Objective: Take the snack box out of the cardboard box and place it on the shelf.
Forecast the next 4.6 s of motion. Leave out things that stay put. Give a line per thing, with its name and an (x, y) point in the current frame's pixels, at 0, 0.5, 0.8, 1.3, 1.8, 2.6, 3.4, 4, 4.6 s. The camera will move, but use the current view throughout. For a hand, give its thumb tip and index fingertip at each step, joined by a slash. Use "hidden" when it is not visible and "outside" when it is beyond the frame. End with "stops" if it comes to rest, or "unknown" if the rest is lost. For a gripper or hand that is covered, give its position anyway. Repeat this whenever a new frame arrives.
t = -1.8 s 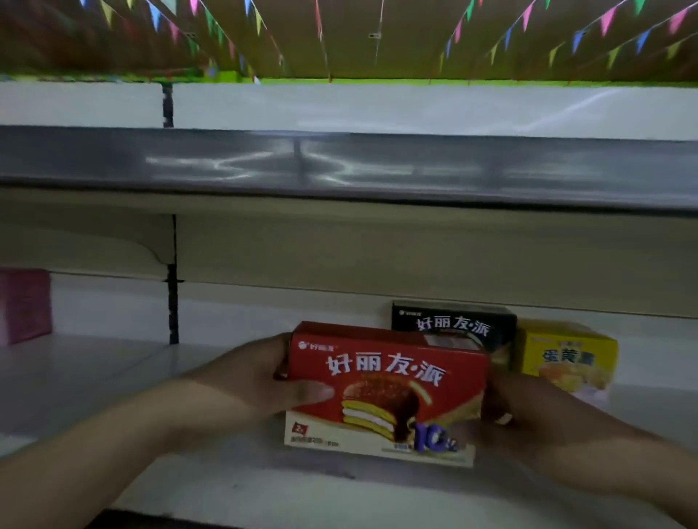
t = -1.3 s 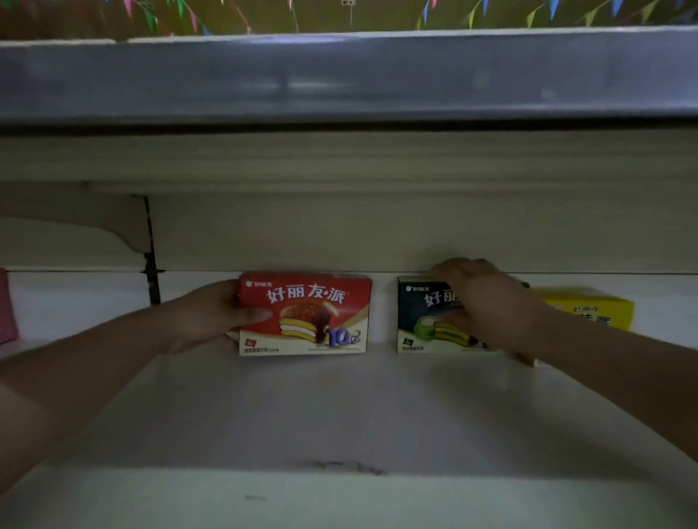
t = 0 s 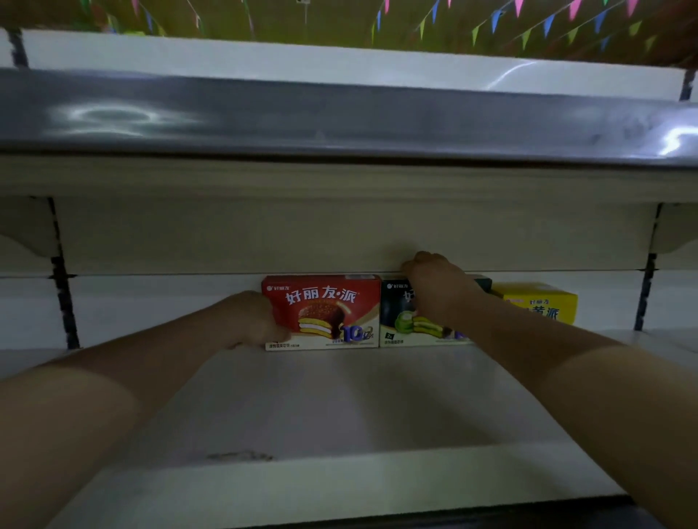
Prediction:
left hand: (290, 329)/(273, 333) (196, 365)/(187, 371) unknown
right hand: (417, 294)/(408, 276) (373, 346)/(363, 348) unknown

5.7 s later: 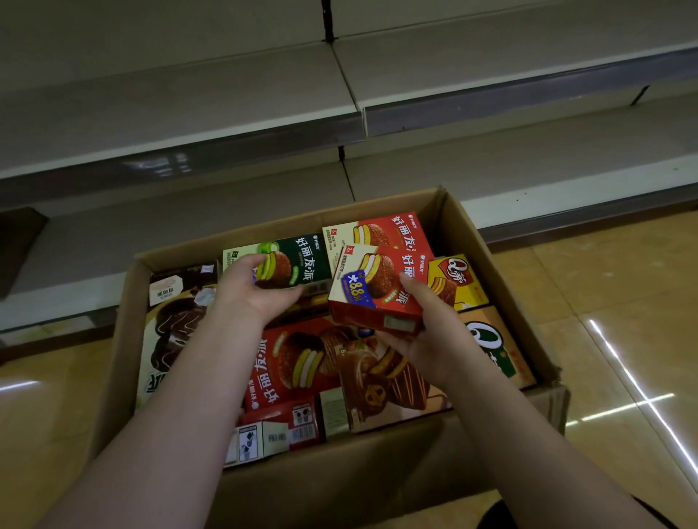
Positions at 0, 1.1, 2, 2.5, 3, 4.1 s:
small red choco pie box with 8.8 label: (378, 287) (344, 271) hidden hidden hidden hidden
green Orion matcha pie box: (277, 265) (263, 306) hidden hidden hidden hidden
left hand: (281, 259)/(280, 267) (238, 292)/(246, 286) unknown
right hand: (395, 276)/(399, 285) (333, 308)/(333, 291) unknown

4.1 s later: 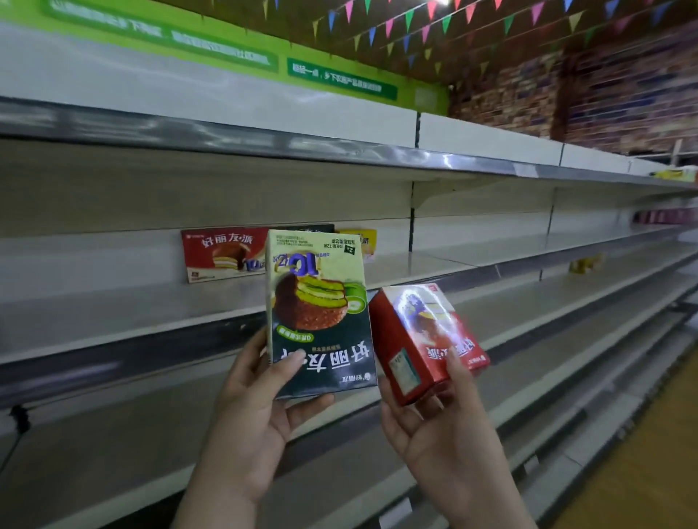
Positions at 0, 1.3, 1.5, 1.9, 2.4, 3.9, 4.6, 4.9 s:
small red choco pie box with 8.8 label: (428, 340) (441, 262) stops
green Orion matcha pie box: (321, 312) (399, 272) (418, 269) (415, 278) (449, 294) (309, 257) (305, 253) (306, 251)
left hand: (301, 365)/(298, 325) (406, 303)/(400, 276) (384, 320)/(414, 271) (382, 319)/(402, 265) (420, 317)/(428, 254) (289, 277)/(268, 272) (273, 264)/(269, 258) (275, 259)/(265, 264)
right hand: (444, 347)/(406, 355) (449, 267)/(429, 275) (486, 250)/(435, 260) (448, 275)/(428, 262) (459, 302)/(459, 262) (348, 264)/(346, 266) (345, 256)/(339, 259) (346, 253)/(341, 256)

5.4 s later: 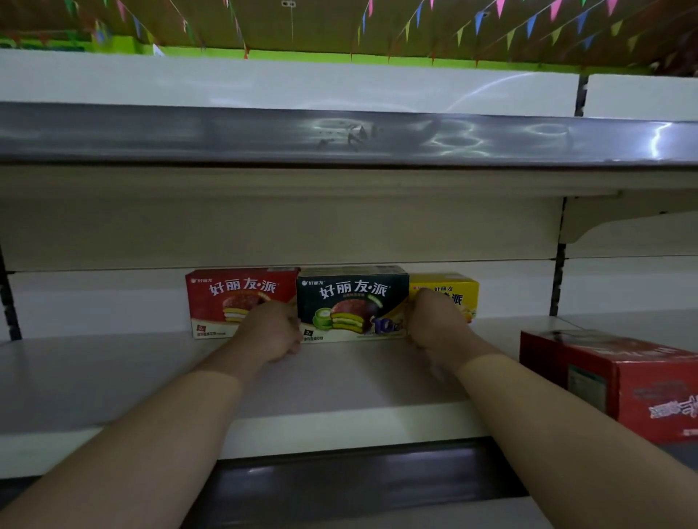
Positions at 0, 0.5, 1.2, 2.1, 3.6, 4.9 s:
small red choco pie box with 8.8 label: (616, 382) (616, 382) (616, 382) outside outside (504, 305)
left hand: (292, 329)/(300, 334) (277, 325)/(278, 324) (595, 339)/(552, 378) outside outside (486, 307)/(472, 319)
right hand: (413, 308)/(411, 315) (414, 312)/(418, 306) (603, 307)/(649, 294) outside outside (540, 309)/(541, 313)

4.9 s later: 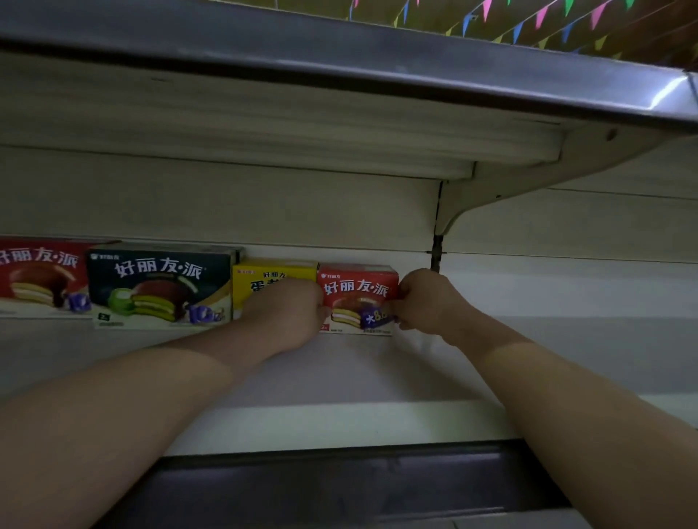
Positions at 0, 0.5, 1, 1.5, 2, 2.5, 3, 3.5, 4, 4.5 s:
left hand: (329, 300)/(314, 313) (321, 300)/(309, 310) (307, 309)/(301, 307) outside unknown
right hand: (391, 306)/(397, 311) (392, 305)/(391, 305) (373, 302)/(375, 296) outside unknown

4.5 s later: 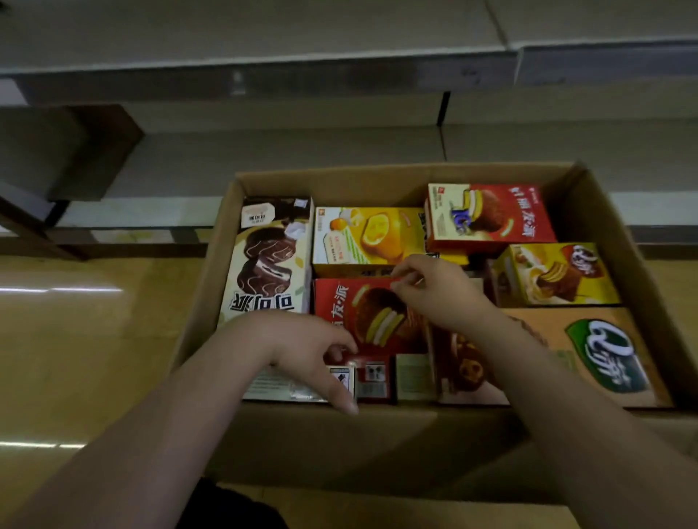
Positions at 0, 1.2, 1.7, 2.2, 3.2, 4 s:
green Orion matcha pie box: (297, 384) (381, 226) (360, 222) (348, 220) (314, 180) hidden
red Orion choco pie box: (489, 216) (489, 216) (489, 214) (488, 215) (410, 165) hidden
left hand: (358, 406)/(363, 345) (374, 254)/(360, 240) (360, 242)/(352, 236) (349, 240)/(340, 236) (325, 211)/(320, 205) unknown
right hand: (391, 282)/(390, 275) (442, 195)/(434, 206) (476, 211)/(462, 215) (463, 214)/(445, 226) (462, 161)/(456, 148) unknown

